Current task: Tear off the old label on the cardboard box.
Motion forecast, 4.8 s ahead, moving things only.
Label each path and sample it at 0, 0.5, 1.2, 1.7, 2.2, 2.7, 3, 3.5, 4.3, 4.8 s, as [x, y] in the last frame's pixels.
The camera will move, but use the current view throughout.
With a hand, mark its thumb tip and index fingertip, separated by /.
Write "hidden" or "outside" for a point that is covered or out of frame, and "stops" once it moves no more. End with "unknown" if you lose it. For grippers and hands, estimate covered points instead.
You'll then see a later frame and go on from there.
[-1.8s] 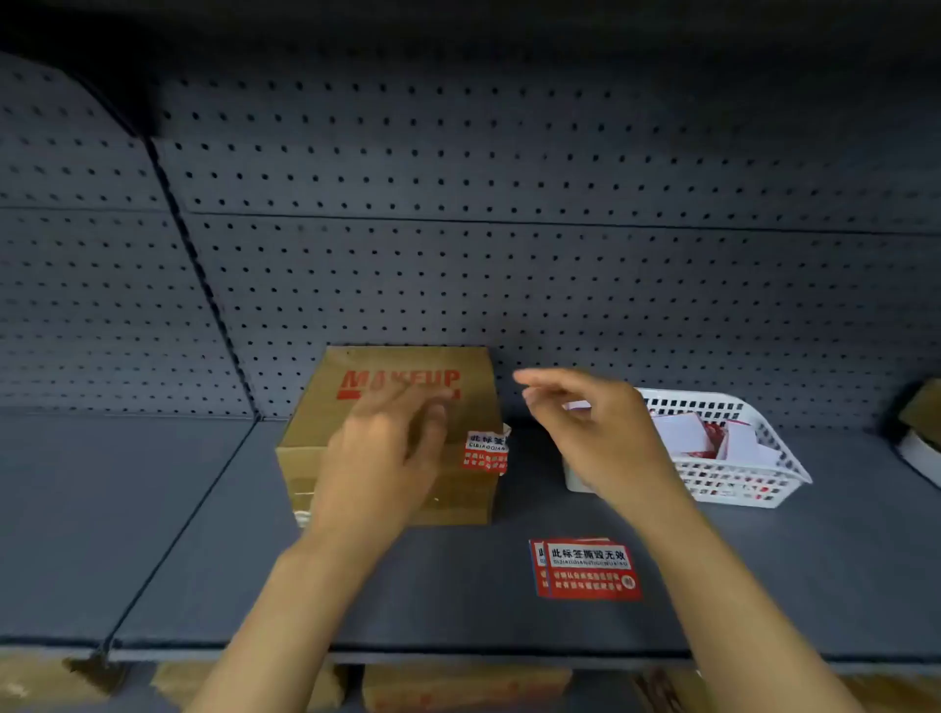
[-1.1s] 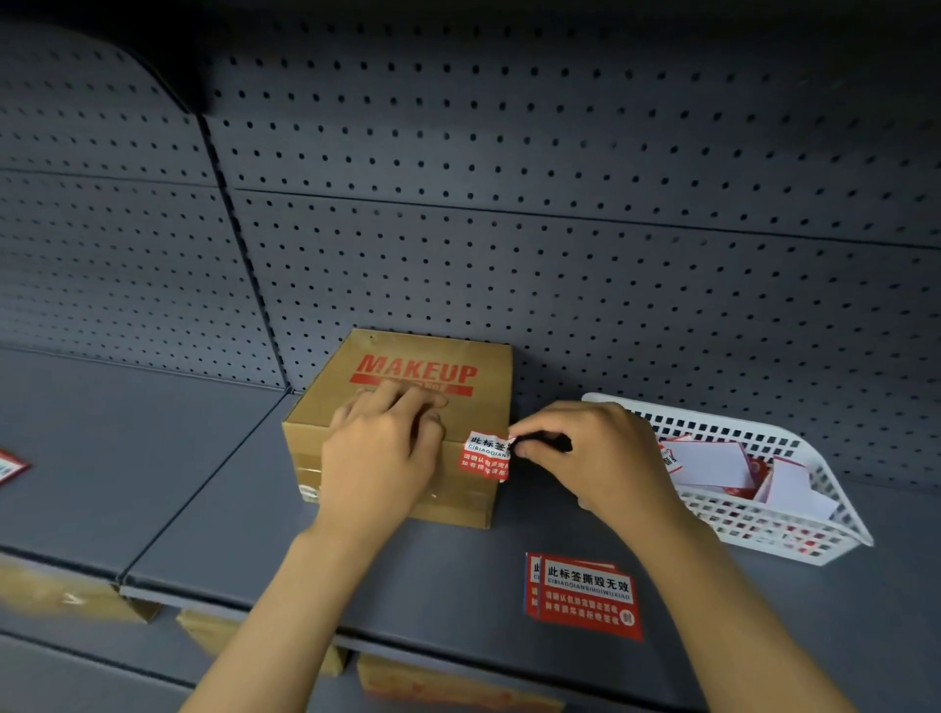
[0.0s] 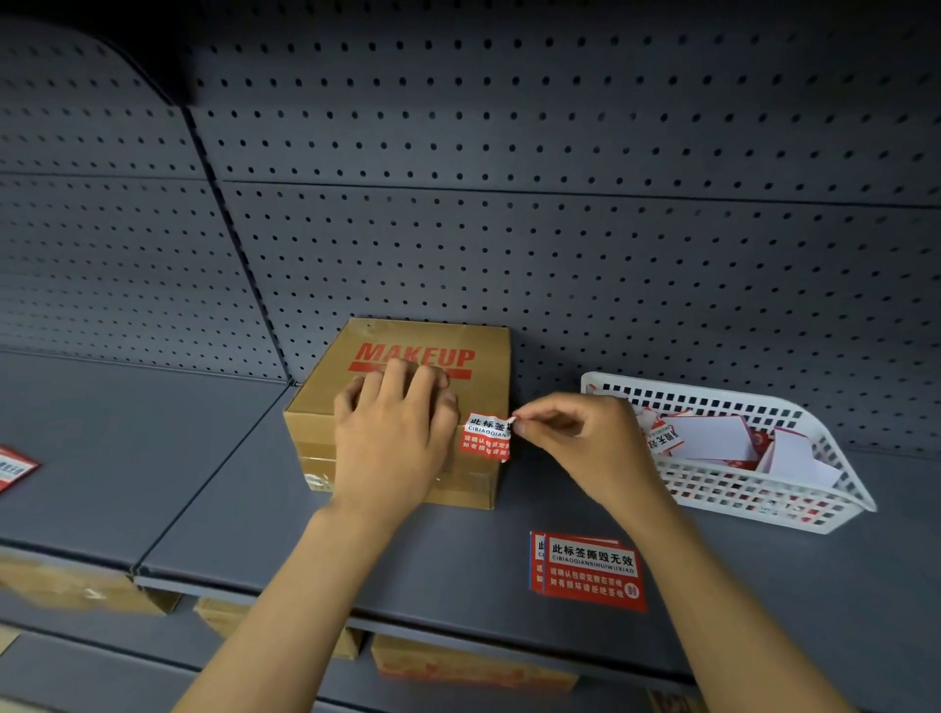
right hand: [522, 428]/[514, 413] [481, 417]/[491, 415] [501, 474]/[496, 425] [503, 465]/[508, 451] [506, 477]/[509, 451] [511, 461]/[516, 454] [524, 459]/[532, 460] [522, 428]/[509, 422] [535, 433]/[531, 436] [508, 430]/[512, 422]

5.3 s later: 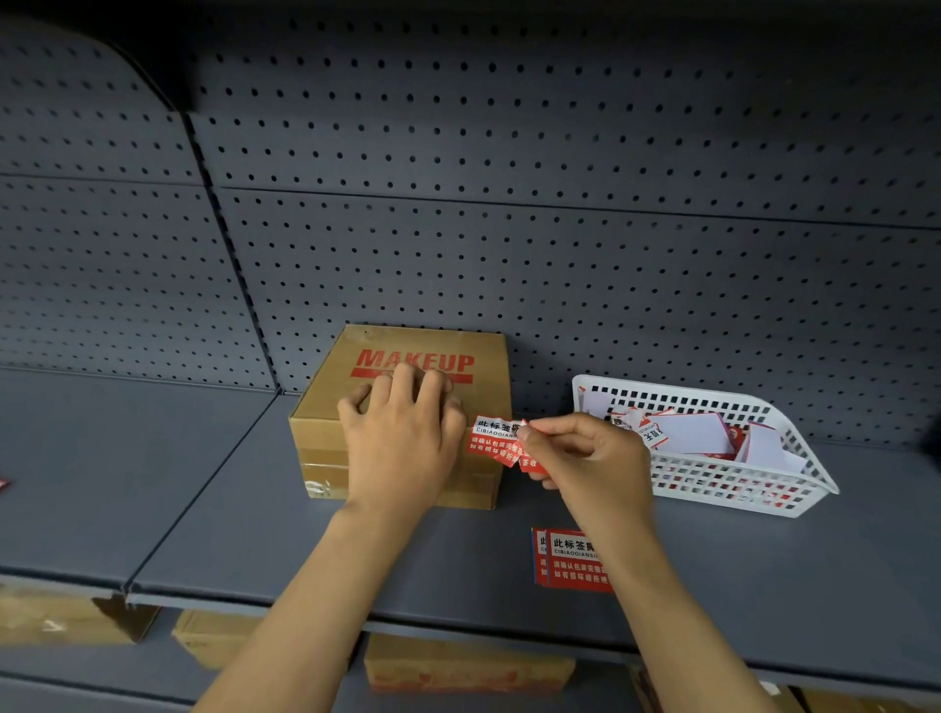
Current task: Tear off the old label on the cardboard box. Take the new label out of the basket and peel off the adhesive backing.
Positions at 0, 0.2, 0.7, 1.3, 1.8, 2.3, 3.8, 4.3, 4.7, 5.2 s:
torn red and white label: [509, 444] [506, 445] [509, 444] [504, 444] [512, 449] [511, 442] [625, 355] [662, 438] [665, 444] [674, 445]
left hand: [443, 397]/[433, 398] [441, 398]/[432, 397] [443, 397]/[432, 399] [442, 396]/[429, 403] [440, 398]/[429, 408] [440, 398]/[428, 410] [443, 398]/[447, 397] [515, 425]/[508, 417] [573, 420]/[580, 419] [711, 442]/[673, 445]
right hand: [526, 432]/[529, 428] [522, 440]/[527, 429] [527, 437]/[569, 381] [504, 412]/[512, 433] [514, 429]/[540, 397] [520, 458]/[504, 447] [633, 355]/[629, 338] [678, 458]/[666, 449] [688, 461]/[700, 450] [707, 466]/[707, 472]

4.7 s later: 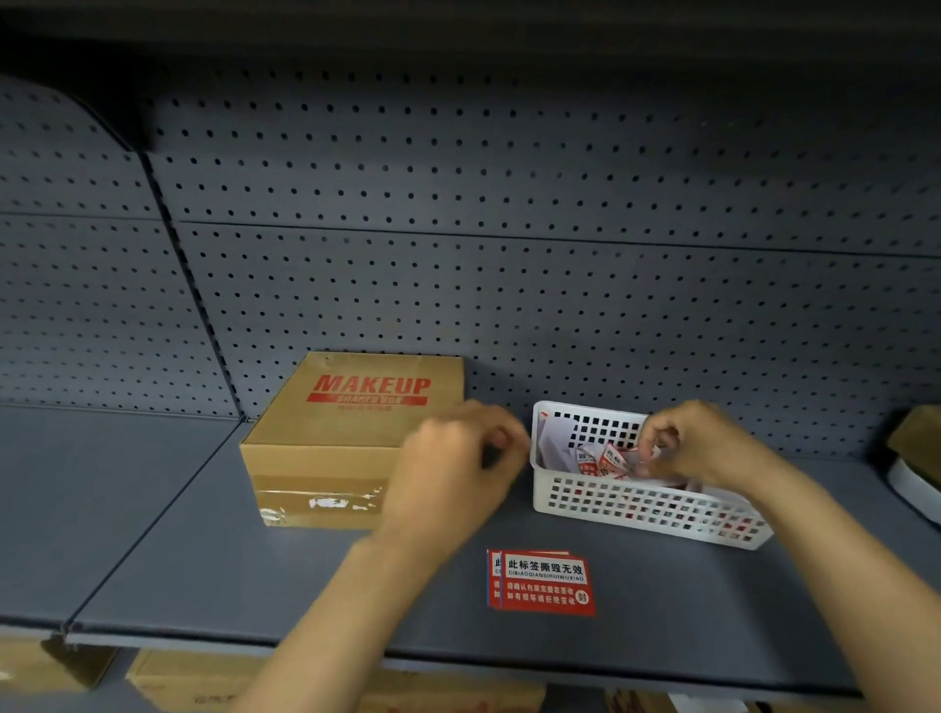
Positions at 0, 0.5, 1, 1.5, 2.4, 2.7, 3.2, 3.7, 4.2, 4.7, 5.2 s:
intact red and white label: [547, 582] [547, 582] [547, 582] [547, 582] [555, 540] [555, 524] [529, 503] [451, 469] [474, 524] [477, 521] [492, 499]
left hand: [515, 441]/[522, 439] [657, 458]/[626, 462] [596, 354]/[611, 344] [504, 565]/[508, 532] [508, 543]/[516, 540] [486, 510]/[503, 506] [473, 484]/[492, 493] [475, 494]/[489, 484] [477, 495]/[485, 500] [472, 495]/[480, 498] [462, 506]/[464, 514]
right hand: [637, 478]/[646, 467] [655, 482]/[656, 488] [644, 389]/[626, 359] [548, 598]/[556, 540] [554, 552]/[559, 544] [558, 536]/[569, 506] [547, 501]/[572, 452] [482, 499]/[475, 484] [500, 502]/[485, 515] [494, 499]/[481, 513] [508, 489]/[494, 509]

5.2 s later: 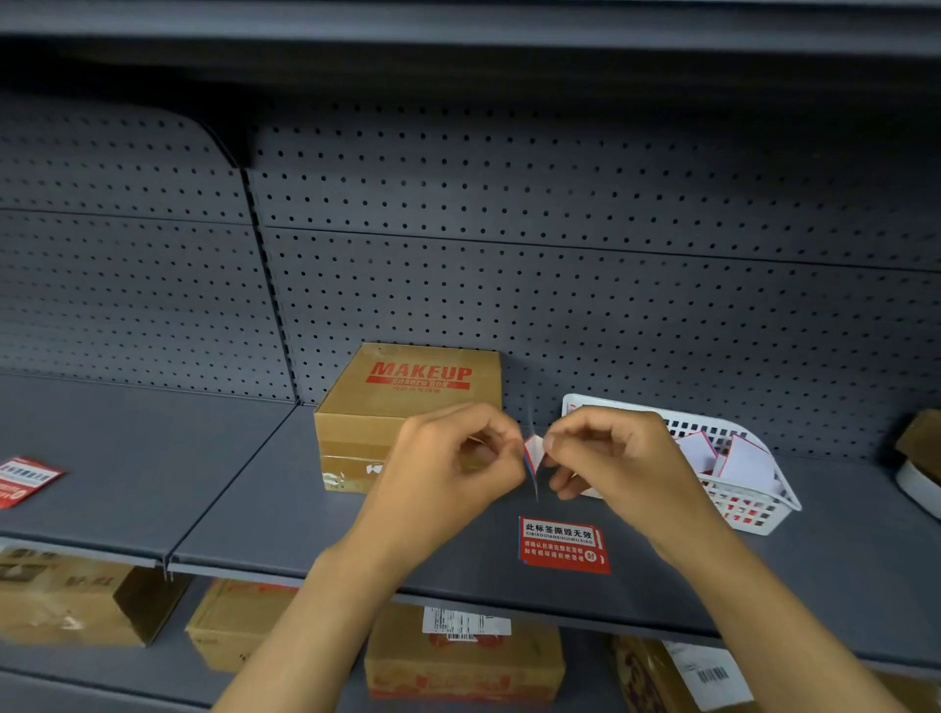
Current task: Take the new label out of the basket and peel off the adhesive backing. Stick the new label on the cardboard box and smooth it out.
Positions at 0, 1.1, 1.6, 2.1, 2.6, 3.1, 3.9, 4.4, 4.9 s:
intact red and white label: [537, 451] [894, 415] [842, 409] [721, 398] [521, 391] [392, 419] [394, 466] stops
white backing paper: [529, 459] [598, 437] [679, 454] stops
left hand: [516, 450]/[517, 457] [611, 399]/[617, 418] [703, 409]/[706, 412] [741, 412]/[734, 384] [493, 367]/[515, 357] [377, 405]/[365, 400] [379, 460]/[340, 460] [383, 455]/[348, 456] [388, 449]/[364, 404]
right hand: [551, 443]/[540, 455] [929, 399]/[926, 403] [871, 400]/[861, 405] [732, 385]/[723, 394] [550, 395]/[554, 400] [431, 416]/[436, 430] [423, 463]/[430, 476] [424, 453]/[435, 465] [394, 451]/[438, 496]

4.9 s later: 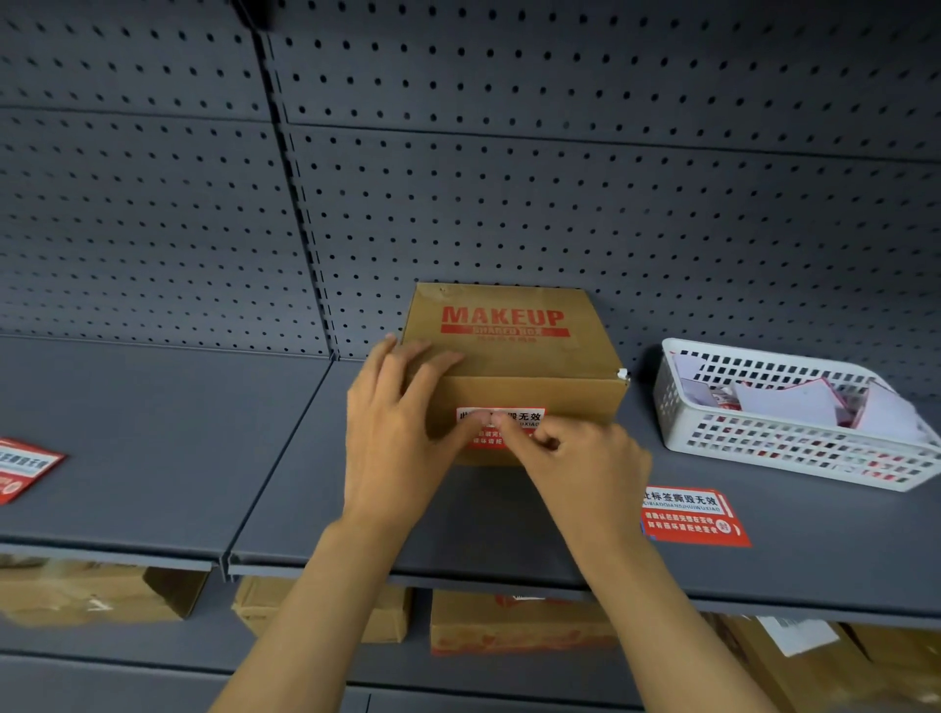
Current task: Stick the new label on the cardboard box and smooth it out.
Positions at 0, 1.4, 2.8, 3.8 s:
left hand: [487, 415]/[450, 360] [484, 434]/[453, 355] [482, 450]/[454, 354] [578, 367]/[585, 345]
right hand: [498, 418]/[555, 470] [491, 435]/[548, 472] [493, 453]/[544, 483] [647, 358]/[648, 358]

